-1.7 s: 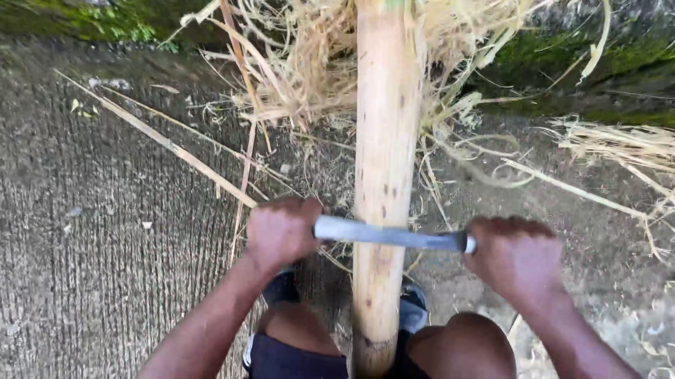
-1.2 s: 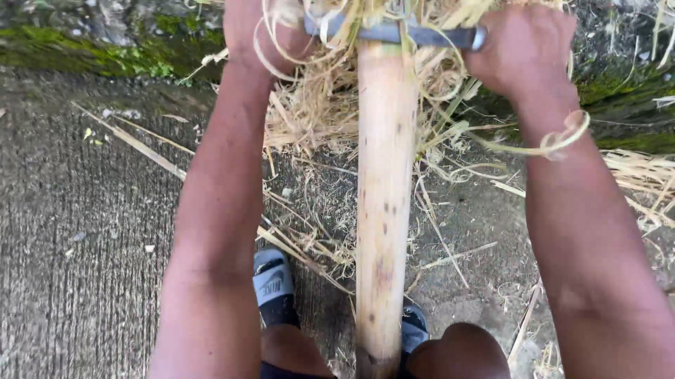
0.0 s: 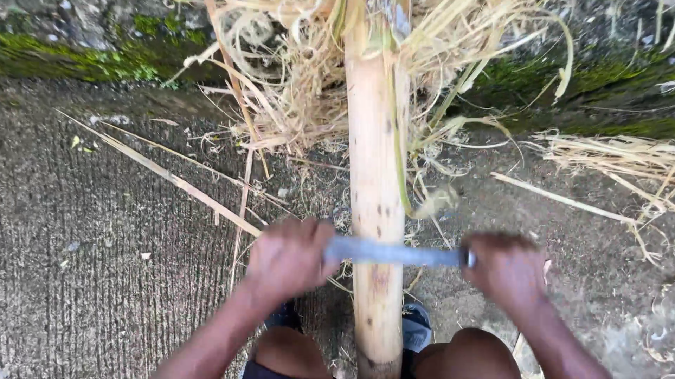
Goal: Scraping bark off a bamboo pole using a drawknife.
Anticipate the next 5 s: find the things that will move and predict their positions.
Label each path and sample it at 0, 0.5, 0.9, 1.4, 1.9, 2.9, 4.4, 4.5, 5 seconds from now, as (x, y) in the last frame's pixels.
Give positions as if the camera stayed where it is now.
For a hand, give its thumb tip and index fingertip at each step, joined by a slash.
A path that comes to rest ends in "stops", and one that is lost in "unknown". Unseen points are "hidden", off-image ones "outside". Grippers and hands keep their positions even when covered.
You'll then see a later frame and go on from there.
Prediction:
steel two-handled drawknife: (397, 255) (383, 35) (386, 274) (384, 28) (384, 257) (399, 206) (398, 48) (394, 109) (390, 132)
left hand: (333, 232)/(316, 231) (299, 32)/(279, 26) (319, 251)/(306, 247) (296, 55)/(286, 37) (310, 232)/(301, 238) (323, 190)/(316, 198) (312, 25)/(300, 23) (315, 87)/(302, 85) (318, 108)/(303, 109)
right hand: (469, 236)/(476, 240) (467, 54)/(485, 61) (465, 249)/(479, 264) (478, 34)/(498, 37) (457, 235)/(461, 244) (481, 190)/(507, 205) (475, 74)/(479, 90) (465, 123)/(473, 141) (455, 145)/(459, 159)

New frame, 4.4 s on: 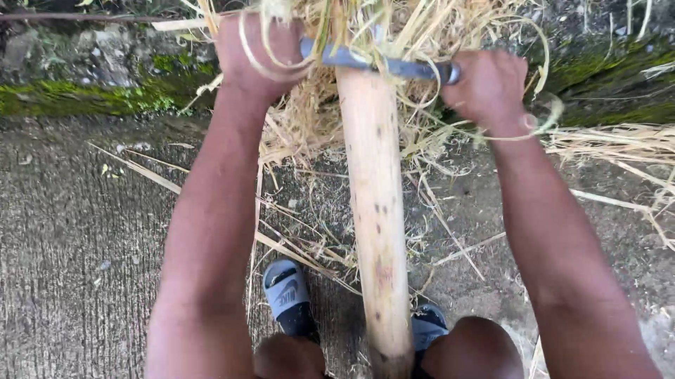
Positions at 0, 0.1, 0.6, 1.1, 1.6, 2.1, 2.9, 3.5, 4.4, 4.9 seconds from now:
steel two-handled drawknife: (380, 64) (382, 118) (381, 140) (382, 260) (363, 28) (384, 268) (388, 276) (358, 57) (386, 285) (389, 247)
left hand: (301, 52)/(290, 51) (307, 104)/(296, 104) (311, 123)/(298, 125) (320, 248)/(305, 245) (284, 23)/(276, 12) (323, 246)/(306, 250) (329, 266)/(310, 262) (285, 57)/(272, 47) (327, 280)/(309, 279) (322, 244)/(312, 245)
right hand: (454, 80)/(460, 94) (451, 126)/(460, 141) (445, 147)/(451, 160) (454, 231)/(454, 240) (424, 48)/(455, 59) (444, 250)/(448, 254) (455, 257)/(471, 268) (441, 54)/(452, 61) (447, 263)/(446, 263) (445, 238)/(445, 237)

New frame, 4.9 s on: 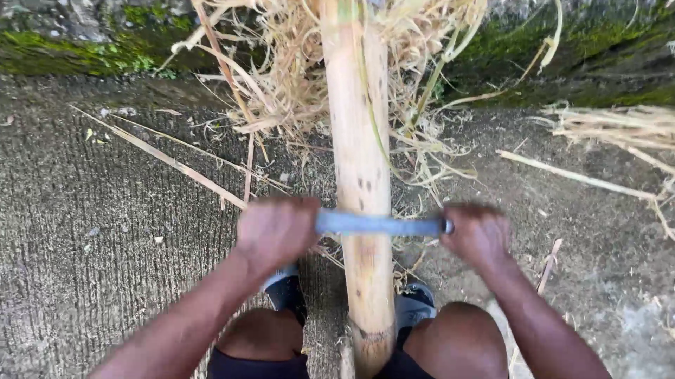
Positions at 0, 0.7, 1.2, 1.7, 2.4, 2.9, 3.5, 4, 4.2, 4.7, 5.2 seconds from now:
steel two-handled drawknife: (382, 225) (388, 170) (369, 44) (371, 235) (370, 149) (355, 6) (371, 138) (378, 205) (379, 220) (366, 97) (368, 101)
left hand: (311, 219)/(301, 220) (316, 150)/(310, 151) (294, 40)/(269, 41) (296, 212)/(287, 214) (297, 124)/(284, 129) outside (300, 108)/(289, 112) (312, 178)/(299, 184) (314, 199)/(300, 205) (297, 71)/(275, 78) (287, 90)/(275, 87)
right hand: (442, 219)/(441, 218) (449, 165)/(451, 172) (441, 74)/(453, 89) (439, 211)/(442, 221) (438, 151)/(446, 159) (429, 46)/(436, 54) (436, 140)/(437, 150) (429, 192)/(441, 204) (432, 204)/(431, 208) (432, 119)/(439, 133) (447, 106)/(459, 118)

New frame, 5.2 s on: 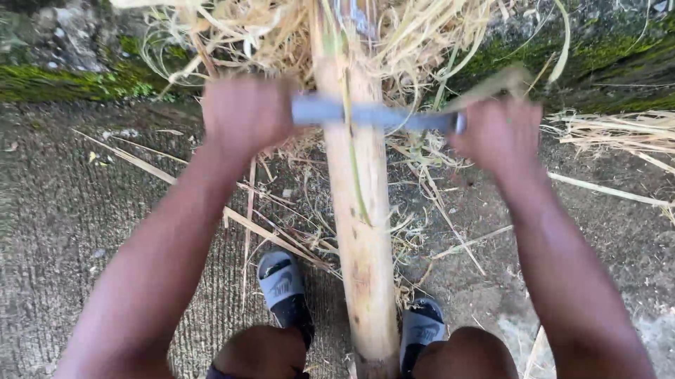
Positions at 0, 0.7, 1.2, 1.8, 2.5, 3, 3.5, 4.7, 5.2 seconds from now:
steel two-handled drawknife: (376, 116) (382, 232) (372, 6) (373, 247) (369, 95) (376, 220) (357, 26) (380, 222) (365, 31)
left hand: (292, 108)/(280, 105) (310, 230)/(302, 226) unknown
right hand: (459, 118)/(471, 130) (462, 214)/(477, 228) (449, 17)/(465, 10) (445, 233)/(448, 239) (450, 97)/(453, 106) (447, 214)/(445, 220) (440, 55)/(445, 69) (440, 204)/(441, 211) (444, 71)/(452, 86)

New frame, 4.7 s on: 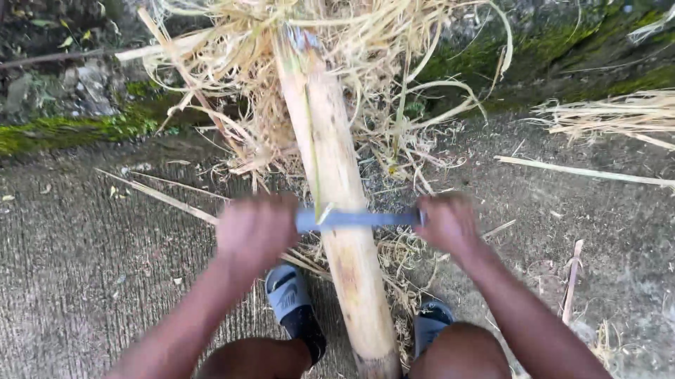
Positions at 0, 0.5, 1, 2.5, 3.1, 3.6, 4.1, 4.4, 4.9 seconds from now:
steel two-handled drawknife: (359, 219) (326, 49) (364, 266) (310, 85) (357, 226) (308, 40) (366, 275) (342, 126) (342, 178)
right hand: (419, 199)/(421, 205) (402, 75)/(411, 87) (428, 242)/(442, 252) (395, 65)/(403, 65) (426, 205)/(442, 212) (395, 37)/(412, 41) (433, 256)/(452, 265) (422, 111)/(432, 110) (416, 155)/(427, 157)

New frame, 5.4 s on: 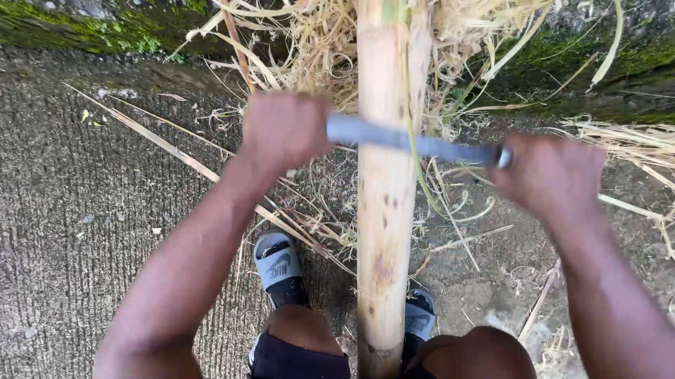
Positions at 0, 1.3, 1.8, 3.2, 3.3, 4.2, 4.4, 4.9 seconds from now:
steel two-handled drawknife: (416, 143) (419, 86) (400, 137) (416, 31) (397, 85) outside (380, 195) (377, 277)
left hand: (320, 128)/(316, 126) (327, 86)/(321, 85) (316, 131)/(308, 125) (310, 42)/(303, 34) (303, 96)/(296, 83) (311, 25)/(310, 16) (304, 192)/(296, 188) (307, 266)/(299, 266)
right hand: (505, 144)/(518, 168) (515, 89)/(545, 98) (499, 134)/(514, 139) (522, 29)/(536, 25) (494, 79)/(510, 85) unknown

